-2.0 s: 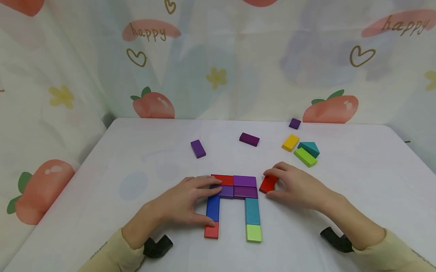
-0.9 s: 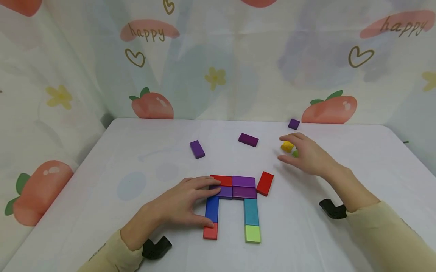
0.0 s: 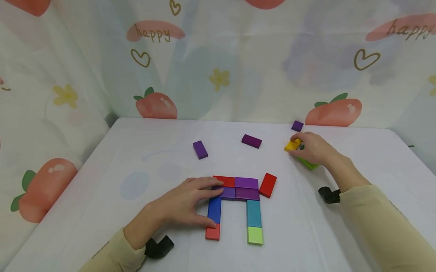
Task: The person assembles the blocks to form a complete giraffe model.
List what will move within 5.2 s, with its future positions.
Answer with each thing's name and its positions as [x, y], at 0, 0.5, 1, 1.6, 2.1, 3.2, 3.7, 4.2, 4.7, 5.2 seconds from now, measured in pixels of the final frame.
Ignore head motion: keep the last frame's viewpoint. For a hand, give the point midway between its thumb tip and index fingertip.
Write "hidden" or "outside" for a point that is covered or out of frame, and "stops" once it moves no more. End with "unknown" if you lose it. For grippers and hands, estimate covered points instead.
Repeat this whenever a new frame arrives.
yellow rectangular block: [292, 145] [277, 156] [274, 163] stops
lime green rectangular block: [308, 163] [308, 163] [308, 163] [308, 163] [308, 163] [308, 163] [307, 158] [302, 162] [292, 151] [279, 150]
right hand: [297, 148] [283, 157] [280, 165] [280, 162] [279, 164] [303, 152] [311, 158] [308, 161] [298, 153] [286, 150]

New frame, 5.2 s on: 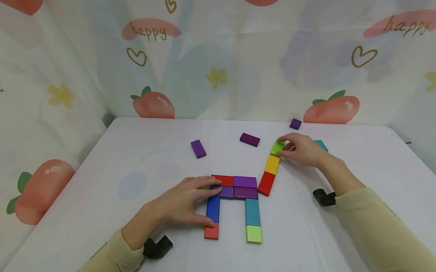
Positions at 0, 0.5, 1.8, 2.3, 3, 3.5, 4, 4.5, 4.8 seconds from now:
dark plum rectangular block: [250, 140] [250, 140] [249, 139] [249, 144] [251, 146] [259, 139] [276, 130] [281, 136] [281, 136]
right hand: [284, 149] [283, 148] [260, 140] [262, 146] [258, 146] [266, 139] [283, 131] [288, 135] [288, 135]

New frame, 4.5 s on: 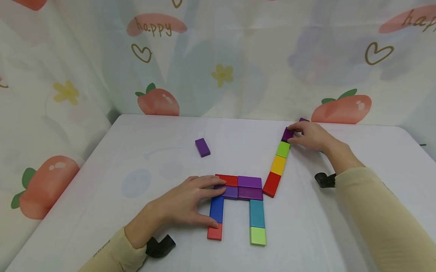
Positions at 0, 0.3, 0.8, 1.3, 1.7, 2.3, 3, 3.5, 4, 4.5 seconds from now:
small purple square block: [304, 120] [304, 120] [304, 120] [304, 120] [302, 123] [300, 128] [292, 125] stops
right hand: [295, 135] [295, 135] [295, 136] [303, 128] [308, 126] [307, 130] [301, 126] [299, 127] [302, 127] [319, 136]

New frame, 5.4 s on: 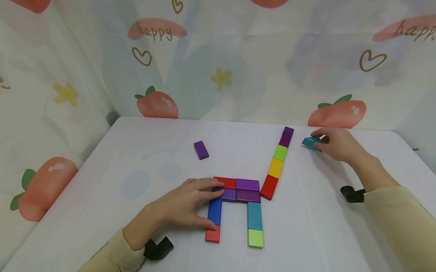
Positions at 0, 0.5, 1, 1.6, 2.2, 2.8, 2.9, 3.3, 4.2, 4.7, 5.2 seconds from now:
teal triangular block: [312, 144] [302, 138] stops
violet rectangular block: [201, 150] [201, 150] [201, 150] [201, 150] [201, 150] [202, 150] [201, 150] [202, 150] [199, 175] [199, 181] [199, 186]
right hand: [320, 141] [310, 136] [309, 134] [300, 146] [271, 177] [256, 206] [256, 208] stops

